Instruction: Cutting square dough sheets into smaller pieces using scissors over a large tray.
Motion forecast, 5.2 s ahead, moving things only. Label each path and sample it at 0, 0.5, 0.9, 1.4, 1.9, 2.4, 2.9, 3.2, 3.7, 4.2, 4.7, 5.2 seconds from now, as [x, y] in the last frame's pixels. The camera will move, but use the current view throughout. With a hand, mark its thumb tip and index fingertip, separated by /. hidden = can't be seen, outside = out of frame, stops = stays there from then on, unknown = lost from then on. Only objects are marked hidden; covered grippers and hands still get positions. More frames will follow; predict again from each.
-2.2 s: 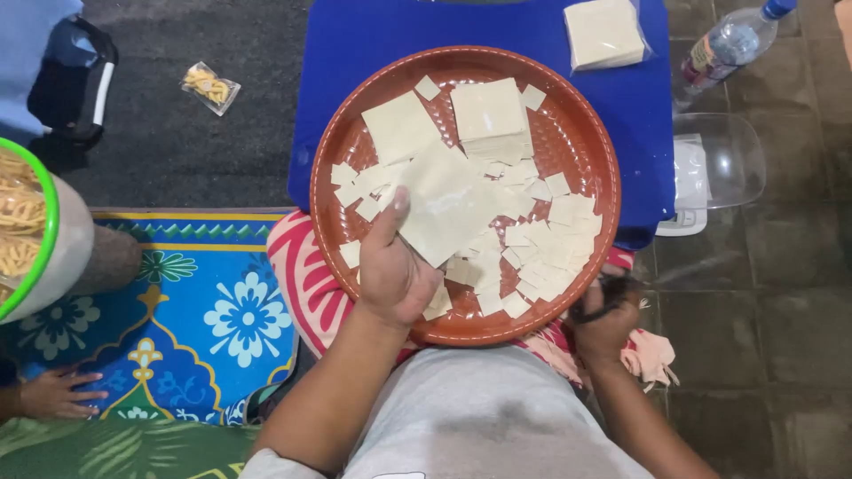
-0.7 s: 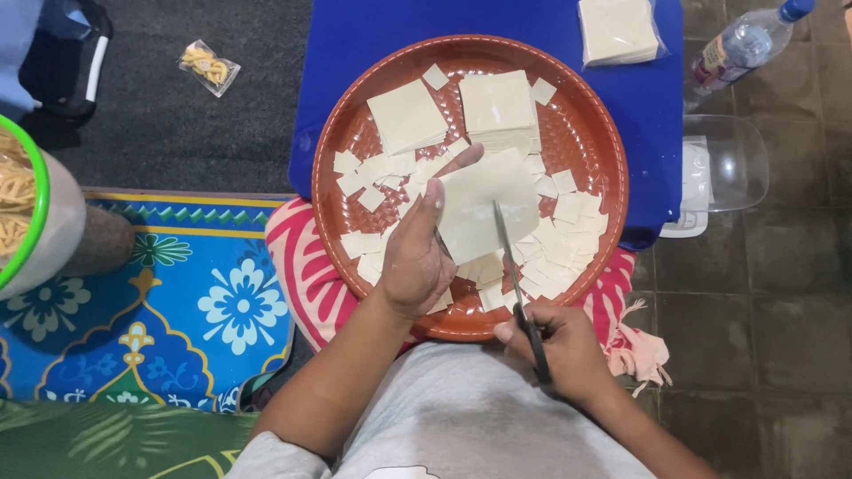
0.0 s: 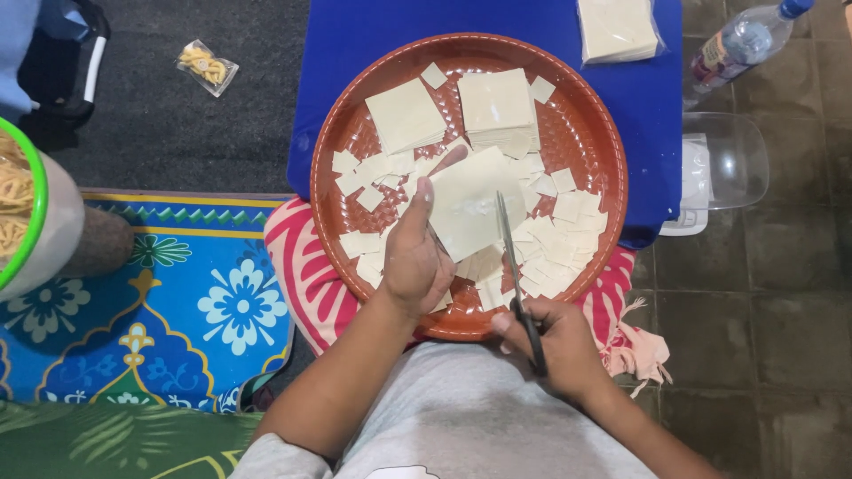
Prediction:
black-handled scissors: [518, 293] [507, 309] [519, 313] [520, 320] [518, 317] [520, 313] stops
square dough sheet: [475, 202] [479, 206] [466, 192] [483, 192] [500, 205] [513, 208] [511, 208] [513, 209] [521, 210] stops
left hand: [425, 184]/[465, 151] [428, 183]/[465, 147] [421, 177]/[451, 135] [445, 175]/[471, 126] [465, 181]/[501, 140] [468, 177]/[521, 143] [477, 188]/[519, 143] [475, 182]/[524, 142] [481, 179]/[536, 147] [479, 177]/[535, 149] [476, 179]/[535, 147] [471, 178]/[532, 146]
right hand: [494, 322]/[512, 350] [484, 332]/[513, 353] [501, 348]/[508, 347] [500, 356]/[503, 350] [500, 351]/[500, 344] [499, 348]/[499, 343] [497, 350]/[498, 344] [498, 355]/[500, 342] [500, 360]/[500, 336] [499, 356]/[501, 344] stops

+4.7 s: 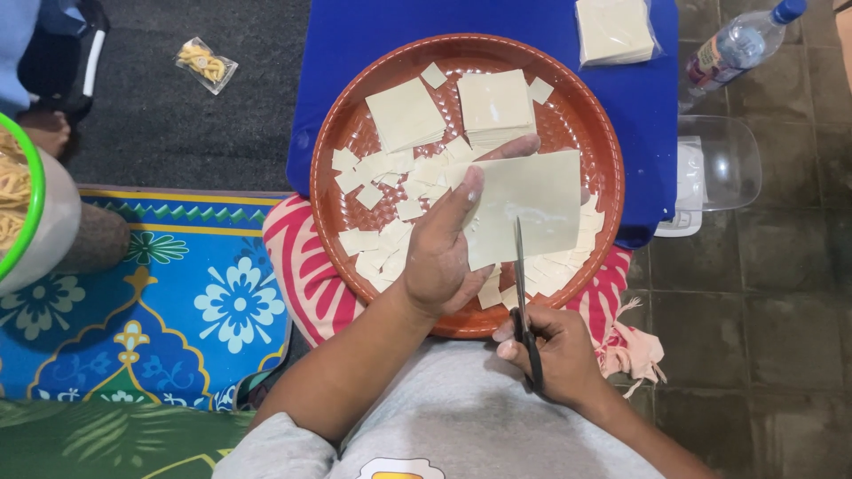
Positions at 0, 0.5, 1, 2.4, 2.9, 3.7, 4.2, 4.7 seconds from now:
square dough sheet: [522, 209] [520, 207] [510, 192] [521, 198] [522, 201] [523, 205] stops
left hand: [475, 174]/[533, 143] [470, 173]/[530, 142] [456, 159]/[512, 123] [461, 165]/[524, 126] [462, 165]/[525, 130] [467, 168]/[530, 132] [474, 173]/[536, 140] [473, 174]/[534, 136]
right hand: [497, 351]/[501, 341] [499, 350]/[503, 343] [500, 372]/[489, 343] [495, 368]/[492, 352] stops

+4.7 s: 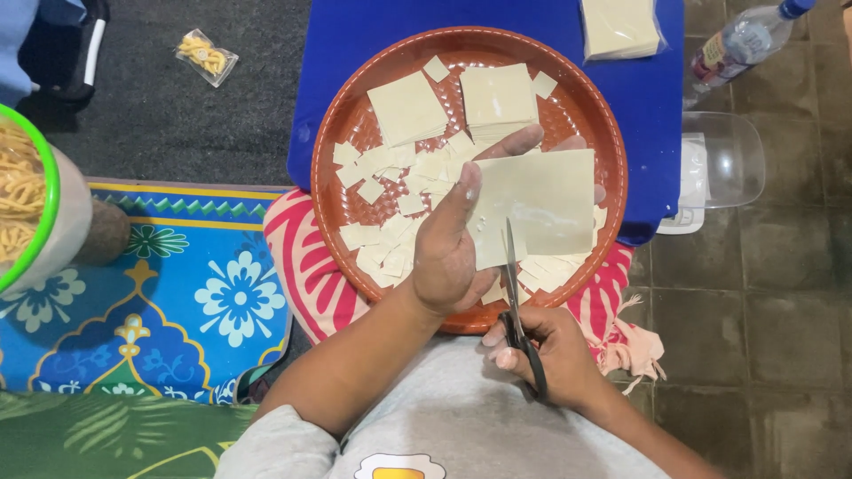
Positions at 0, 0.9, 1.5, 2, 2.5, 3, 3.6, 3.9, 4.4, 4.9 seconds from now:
black-handled scissors: [514, 307] [513, 309] [512, 309] [512, 310] [511, 308] [511, 306] [520, 299] [519, 297] [524, 293] [522, 288]
square dough sheet: [531, 206] [531, 209] [530, 212] [527, 214] [527, 213] [525, 214] [536, 224] [538, 224] [545, 233] [538, 225]
left hand: [475, 171]/[537, 133] [475, 173]/[536, 134] [467, 174]/[535, 133] [456, 173]/[528, 132] [456, 175]/[529, 132] [462, 178]/[520, 133] [475, 194]/[516, 131] [478, 196]/[516, 131] stops
right hand: [496, 361]/[492, 346] [496, 360]/[491, 349] [494, 360]/[492, 349] [493, 360]/[491, 351] [490, 358]/[492, 350] [488, 355]/[495, 351] [498, 354]/[496, 344] [496, 351]/[502, 347] [499, 344]/[501, 339] [501, 338]/[509, 339]

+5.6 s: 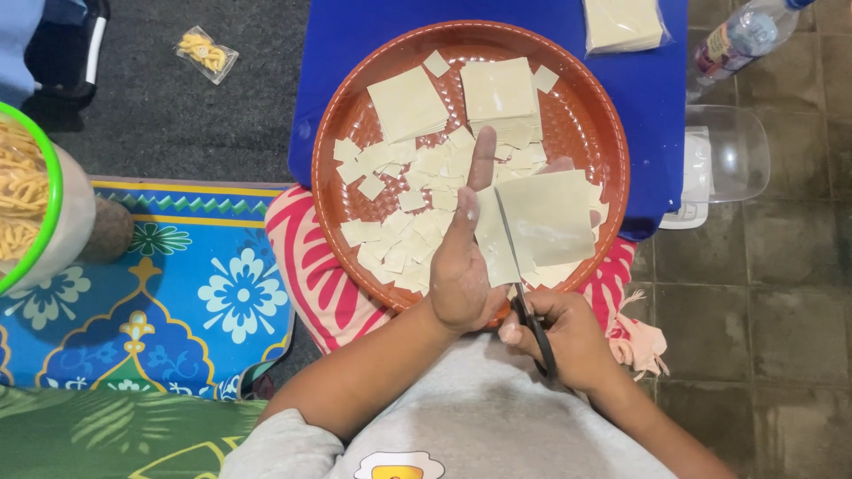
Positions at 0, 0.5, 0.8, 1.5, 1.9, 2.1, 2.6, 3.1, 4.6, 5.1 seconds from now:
black-handled scissors: [520, 285] [513, 274] [517, 280] [520, 302] [522, 298] [522, 296] [523, 295] [527, 293] [535, 285] [536, 283]
square dough sheet: [532, 224] [519, 213] [489, 187] [467, 170] [477, 176] [480, 177] [479, 176] [491, 188] [509, 205] [509, 207]
left hand: [471, 193]/[501, 130] [460, 181]/[489, 137] [459, 169]/[480, 129] [437, 152]/[462, 100] [453, 157]/[477, 107] [459, 164]/[483, 110] [460, 165]/[483, 113] [472, 177]/[494, 127] [491, 191]/[518, 143] [493, 197]/[518, 148]
right hand: [499, 335]/[508, 335] [491, 312]/[509, 335] [506, 319]/[510, 336] [508, 346]/[514, 351] [507, 343]/[514, 349] [508, 342]/[515, 348] [506, 340]/[520, 350] [509, 337]/[517, 342] [515, 330]/[517, 330] [516, 331]/[517, 326]

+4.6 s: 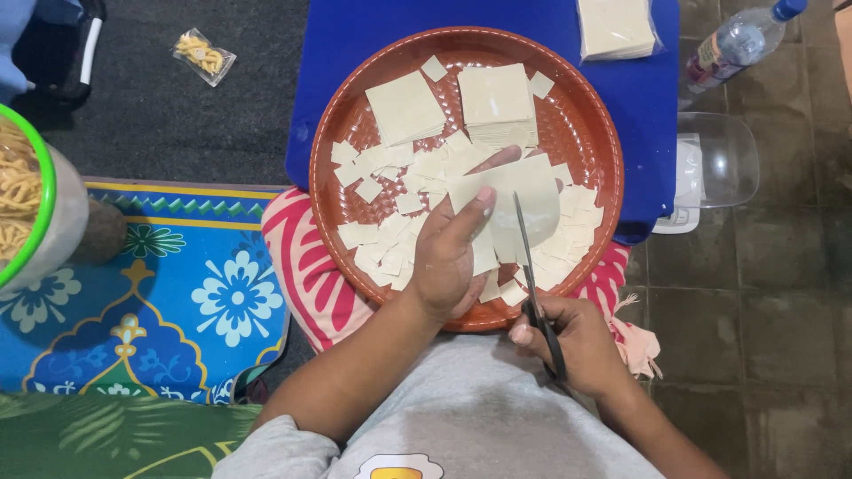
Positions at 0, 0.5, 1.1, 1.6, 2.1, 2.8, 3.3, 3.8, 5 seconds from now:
black-handled scissors: [531, 289] [532, 287] [536, 281] [532, 279] [557, 269] [615, 195] [648, 232] [539, 286] [549, 267]
square dough sheet: [506, 209] [507, 211] [512, 224] [510, 221] [478, 205] [507, 240] [516, 206] [470, 167] [520, 204]
left hand: [489, 195]/[515, 148] [491, 201]/[515, 153] [499, 216]/[527, 168] [497, 203]/[519, 162] [477, 184]/[475, 166] [529, 243]/[526, 214] [504, 205]/[502, 187] [469, 158]/[474, 141] [525, 214]/[518, 185]
right hand: [511, 334]/[513, 333] [512, 334]/[513, 329] [516, 328]/[516, 328] [504, 319]/[524, 331] [530, 292]/[535, 293] [557, 222]/[573, 221] [565, 250]/[581, 240] [520, 332]/[517, 311] [507, 315]/[518, 293]

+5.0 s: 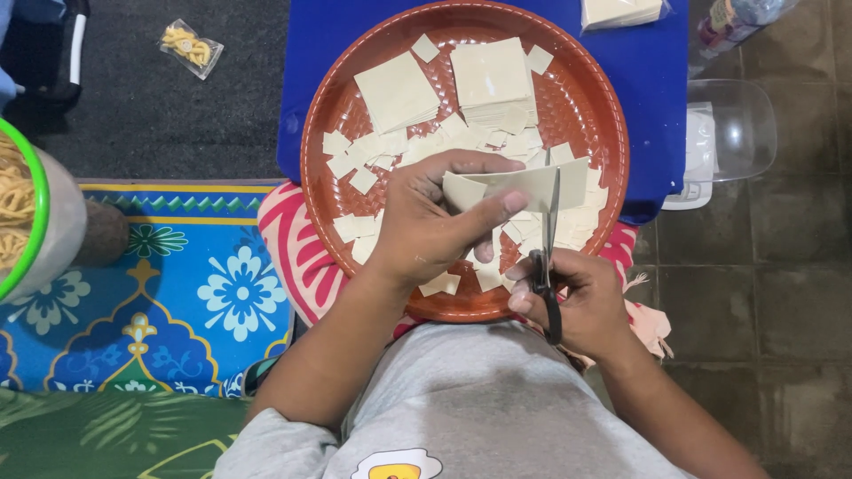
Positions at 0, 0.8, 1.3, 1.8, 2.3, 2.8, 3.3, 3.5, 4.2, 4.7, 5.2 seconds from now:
black-handled scissors: [549, 253] [542, 251] [539, 244] [621, 185] [580, 214] [537, 264] [533, 258] [533, 258] [531, 246] [545, 223] [580, 193]
square dough sheet: [513, 188] [511, 183] [480, 175] [515, 201] [491, 165] [491, 173] [492, 183] [492, 183] [473, 171] [464, 186] [501, 194]
left hand: [518, 198]/[511, 168] [522, 185]/[509, 165] [509, 172]/[498, 153] [533, 204]/[537, 191] [500, 176]/[487, 157] [497, 179]/[485, 160] [504, 189]/[494, 172] [505, 189]/[496, 173] [501, 173]/[490, 156] [461, 154]/[477, 136] [494, 171]/[500, 138]
right hand: [506, 304]/[517, 280] [499, 302]/[514, 285] [510, 291]/[524, 289] [543, 219]/[557, 218] [526, 262]/[537, 250] [512, 320]/[517, 297] [510, 313]/[516, 298] [509, 311]/[515, 297] [510, 289]/[524, 300] [507, 262]/[518, 259] [523, 228]/[536, 225]

